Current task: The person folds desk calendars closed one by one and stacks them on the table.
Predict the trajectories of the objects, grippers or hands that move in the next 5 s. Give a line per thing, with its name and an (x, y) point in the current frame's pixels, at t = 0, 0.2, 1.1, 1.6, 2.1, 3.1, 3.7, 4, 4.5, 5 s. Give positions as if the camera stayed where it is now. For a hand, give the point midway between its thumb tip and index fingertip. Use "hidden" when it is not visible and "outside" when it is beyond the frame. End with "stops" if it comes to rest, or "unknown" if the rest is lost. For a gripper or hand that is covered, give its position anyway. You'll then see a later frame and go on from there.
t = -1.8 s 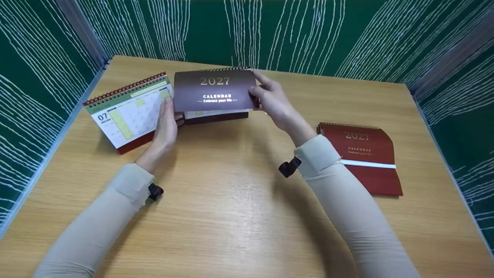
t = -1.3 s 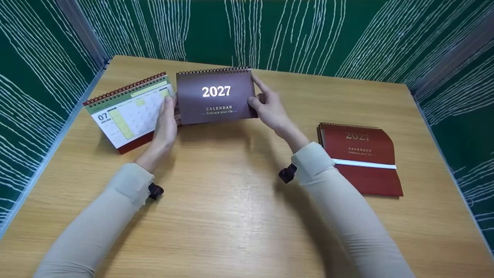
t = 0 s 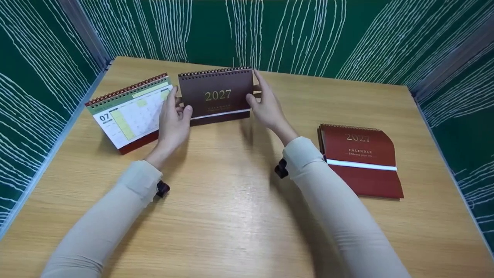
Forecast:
dark brown 2027 desk calendar: (218, 97) (218, 97) (219, 103) (228, 107) (257, 116) (275, 126) (275, 128) stops
left hand: (192, 95) (192, 94) (194, 94) (203, 96) (233, 102) (251, 111) stops
right hand: (261, 80) (260, 80) (261, 84) (272, 90) (301, 99) (317, 110) stops

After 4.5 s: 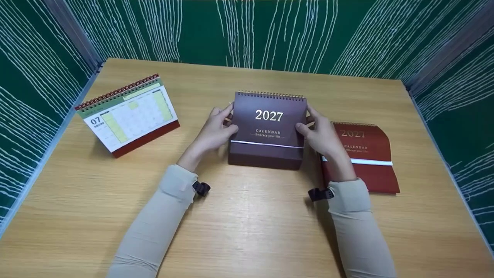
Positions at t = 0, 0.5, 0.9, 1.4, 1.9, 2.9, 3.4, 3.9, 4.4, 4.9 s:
dark brown 2027 desk calendar: (269, 128) (268, 130) (266, 132) (266, 134) (265, 136) (264, 141) stops
left hand: (244, 113) (245, 113) (244, 115) (244, 118) (244, 120) (244, 123) (245, 125) (245, 122) (243, 106) (255, 109)
right hand: (311, 109) (310, 110) (307, 113) (306, 117) (305, 120) (304, 125) (303, 127) (303, 125) (301, 110) (287, 108)

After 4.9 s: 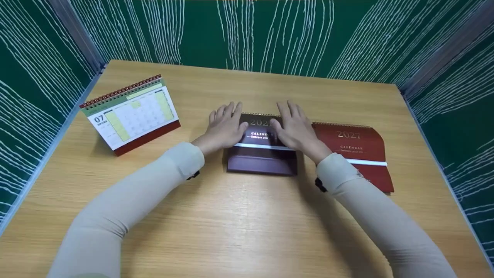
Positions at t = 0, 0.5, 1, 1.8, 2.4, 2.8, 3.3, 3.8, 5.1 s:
left hand: (254, 110) (262, 121) (263, 127) (264, 129) (263, 129) (263, 129) (262, 130) (253, 116) (241, 125)
right hand: (285, 109) (281, 120) (278, 125) unknown

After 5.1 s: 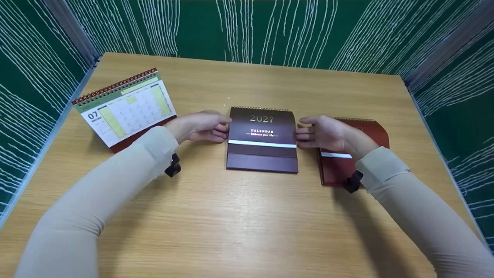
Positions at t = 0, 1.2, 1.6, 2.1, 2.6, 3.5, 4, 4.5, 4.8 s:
dark brown 2027 desk calendar: (262, 139) (262, 139) (263, 133) (262, 123) (272, 115) (334, 124) (356, 135) (358, 145) (357, 147)
left hand: (240, 120) (242, 120) (244, 115) (243, 105) (250, 97) (305, 107) (329, 123) (333, 133) (332, 135)
right hand: (309, 120) (304, 121) (302, 120) (304, 112) (315, 102) (372, 105) (393, 118) (396, 127) (395, 130)

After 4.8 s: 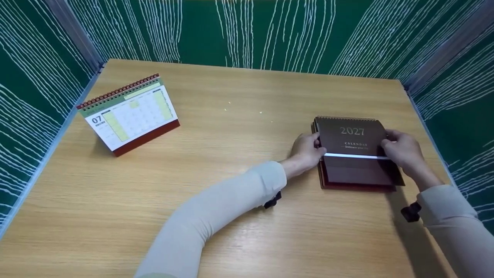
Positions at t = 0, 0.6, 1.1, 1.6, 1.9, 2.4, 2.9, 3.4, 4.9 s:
left hand: (331, 139) (329, 141) (327, 142) (299, 132) (269, 121) (213, 110) (157, 110) (105, 114) (112, 121)
right hand: (394, 133) (392, 137) (392, 138) (395, 119) (370, 110) (317, 99) (271, 96) (229, 95) (168, 91)

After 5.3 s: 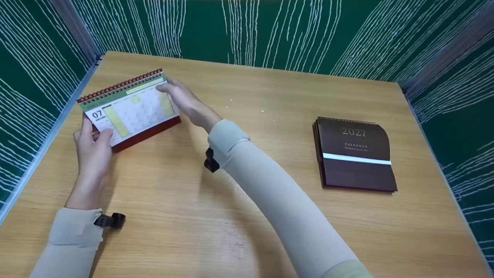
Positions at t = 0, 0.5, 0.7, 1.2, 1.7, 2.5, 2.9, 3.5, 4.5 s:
right hand: (170, 79) (168, 73) (166, 71) (165, 63) (168, 63) (177, 67) (182, 74) (182, 78) (175, 81)

